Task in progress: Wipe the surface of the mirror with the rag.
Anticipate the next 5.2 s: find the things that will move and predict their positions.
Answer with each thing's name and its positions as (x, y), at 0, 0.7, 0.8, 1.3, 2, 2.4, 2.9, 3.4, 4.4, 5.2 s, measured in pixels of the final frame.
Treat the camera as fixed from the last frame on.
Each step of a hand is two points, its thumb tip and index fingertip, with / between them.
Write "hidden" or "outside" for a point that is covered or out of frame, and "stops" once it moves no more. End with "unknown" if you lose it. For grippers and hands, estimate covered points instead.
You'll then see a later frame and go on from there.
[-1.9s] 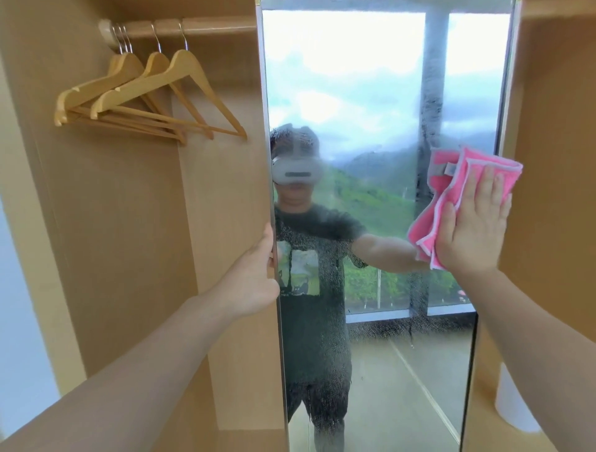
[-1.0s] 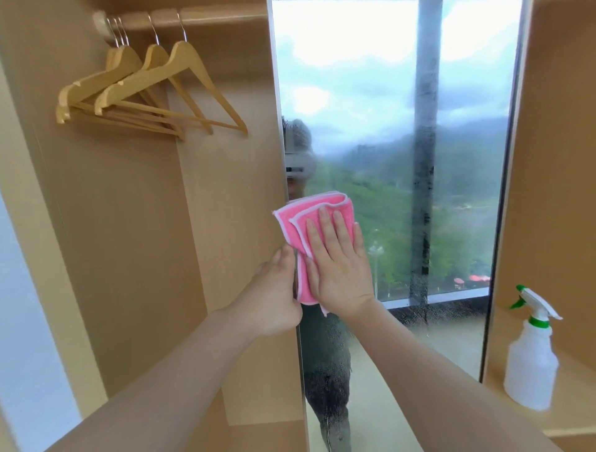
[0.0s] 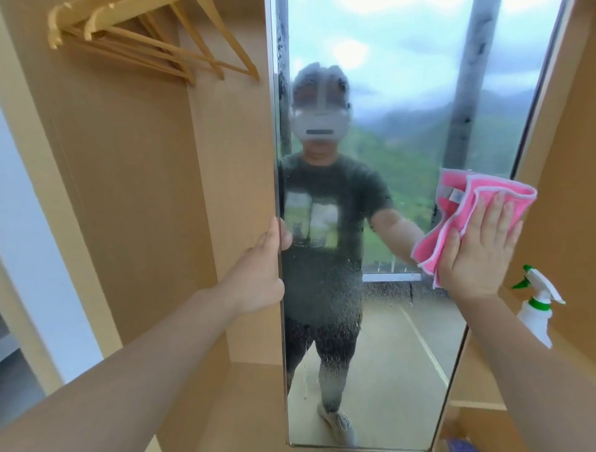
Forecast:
pink rag: (470, 222) (338, 252) (324, 251) (326, 273) (451, 299) (448, 314) (433, 330) (307, 332) (431, 367) (319, 377)
left hand: (267, 279)/(276, 237) (273, 289)/(279, 235) (280, 291)/(283, 225) (274, 287)/(275, 219) (263, 303)/(280, 250) (270, 333)/(281, 284) (277, 349)/(293, 308) (278, 344)/(296, 323) (276, 418)/(297, 391) (284, 429)/(301, 413)
right hand: (457, 225)/(489, 194) (320, 253)/(343, 224) (305, 254)/(323, 225) (318, 284)/(321, 254) (440, 302)/(474, 279) (437, 314)/(468, 292) (422, 331)/(451, 307) (286, 339)/(293, 311) (418, 367)/(443, 350) (307, 384)/(311, 362)

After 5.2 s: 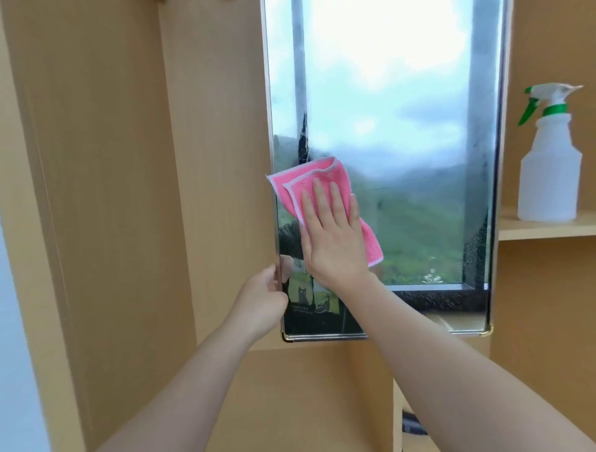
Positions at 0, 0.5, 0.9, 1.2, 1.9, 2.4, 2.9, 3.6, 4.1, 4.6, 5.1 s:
pink rag: (322, 211) (346, 235) (459, 236) (425, 269) (348, 299) (461, 284) (449, 255) (351, 111) outside outside outside
left hand: (278, 295)/(302, 267) (280, 322)/(284, 279) (274, 336)/(276, 269) (281, 343)/(285, 270) (278, 349)/(279, 274) (275, 343)/(273, 272) (269, 330)/(277, 266) (350, 140)/(364, 121) outside outside outside
right hand: (306, 225)/(309, 190) (334, 248)/(332, 216) (442, 246)/(461, 216) (403, 275)/(423, 247) (339, 320)/(342, 286) (448, 298)/(462, 268) (448, 264)/(456, 236) (359, 138)/(357, 106) outside outside outside

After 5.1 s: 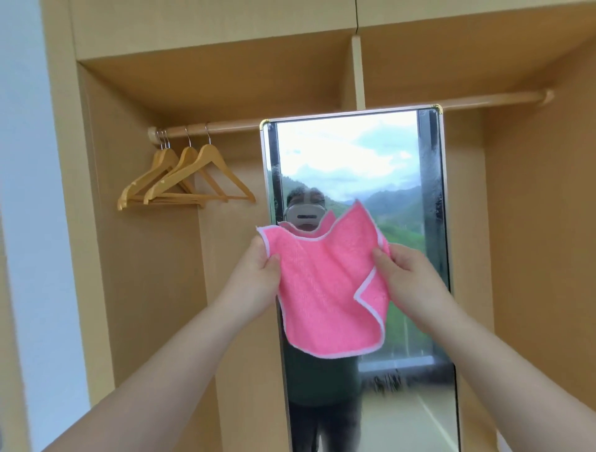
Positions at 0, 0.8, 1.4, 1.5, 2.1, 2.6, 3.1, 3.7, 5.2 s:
pink rag: (326, 284) (321, 309) (289, 296) (291, 294) (307, 263) (296, 217) (287, 189) (289, 174) (418, 177)
left hand: (276, 254)/(290, 236) (299, 264)/(315, 263) (288, 245)/(296, 237) (288, 241)/(295, 232) (267, 216)/(263, 215) (257, 168)/(272, 169) (291, 134)/(305, 137) (246, 170)/(249, 145) (269, 254)/(268, 208)
right hand: (370, 246)/(372, 277) (338, 261)/(350, 260) (300, 310)/(314, 306) (296, 335)/(308, 315) (362, 244)/(355, 224) (340, 211)/(341, 217) (296, 202)/(289, 182) (268, 171)/(275, 144) (412, 163)/(428, 140)

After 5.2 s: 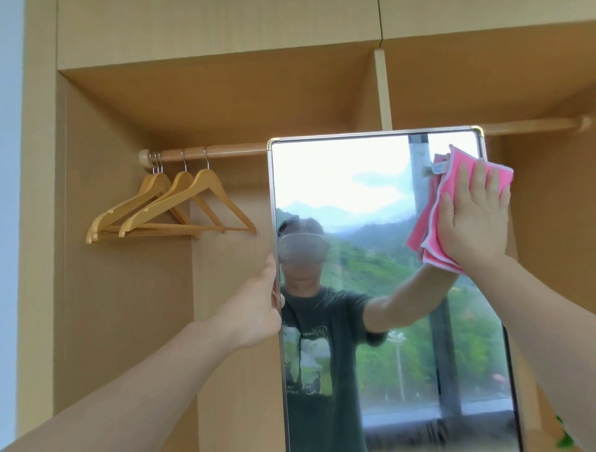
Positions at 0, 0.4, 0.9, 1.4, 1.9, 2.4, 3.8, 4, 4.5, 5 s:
pink rag: (460, 209) (364, 253) (309, 289) (393, 296) (470, 302) (391, 341) (485, 380) (477, 391) (371, 419) (327, 444)
left hand: (273, 305)/(272, 244) (277, 326)/(273, 256) (279, 324)/(286, 256) (274, 330)/(272, 260) (272, 365)/(271, 291) (271, 421)/(283, 360) outside/(295, 398) outside/(299, 425) outside/(289, 414) outside/(292, 403)
right hand: (453, 191)/(470, 165) (346, 243)/(362, 210) (289, 285)/(295, 248) (375, 287)/(379, 248) (455, 292)/(475, 260) (368, 335)/(387, 299) (469, 379)/(482, 339) (459, 389)/(479, 354) (346, 413)/(367, 372) (308, 446)/(310, 403)

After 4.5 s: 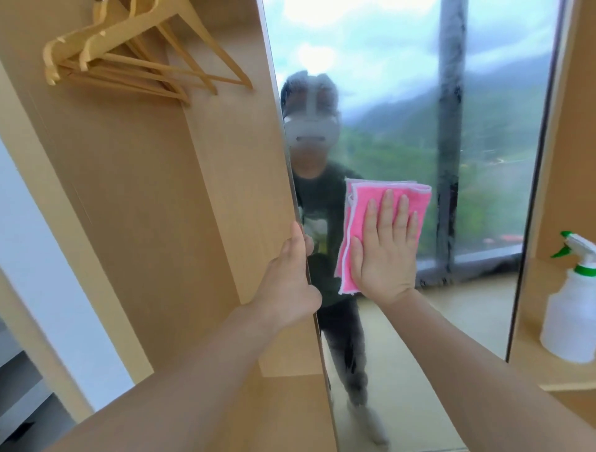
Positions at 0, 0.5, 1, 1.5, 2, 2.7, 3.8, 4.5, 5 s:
pink rag: (382, 233) (340, 257) (466, 273) (496, 287) (421, 305) (358, 346) (459, 359) (387, 384) (450, 393)
left hand: (305, 293)/(305, 237) (311, 288)/(306, 228) (322, 278)/(300, 222) (328, 365)/(308, 325) (330, 376)/(315, 330) (340, 383)/(330, 341) outside/(339, 418) outside/(347, 431) outside/(340, 438)
right hand: (358, 231)/(380, 194) (324, 260)/(323, 227) (450, 270)/(465, 232) (488, 286)/(510, 251) (404, 308)/(420, 270) (343, 353)/(341, 319) (444, 359)/(466, 333) (377, 390)/(378, 362) (436, 392)/(448, 367)

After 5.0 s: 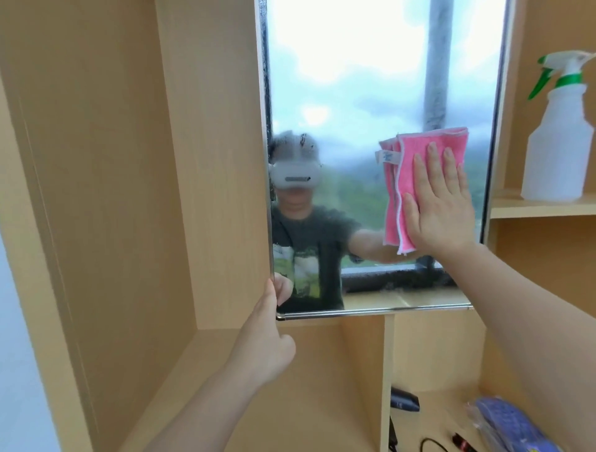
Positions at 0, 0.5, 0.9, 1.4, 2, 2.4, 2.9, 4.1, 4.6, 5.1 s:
pink rag: (425, 188) (461, 202) (318, 253) (355, 268) (462, 256) (461, 157) outside outside outside outside
left hand: (271, 340)/(278, 287) (269, 343)/(279, 291) (274, 348)/(273, 280) (268, 354)/(293, 303) (264, 343)/(292, 300) (253, 204)/(259, 152) outside outside outside outside
right hand: (408, 190)/(423, 149) (444, 202)/(468, 173) (295, 256)/(313, 220) (345, 276)/(350, 241) (447, 257)/(465, 225) (443, 151)/(467, 119) outside outside outside outside

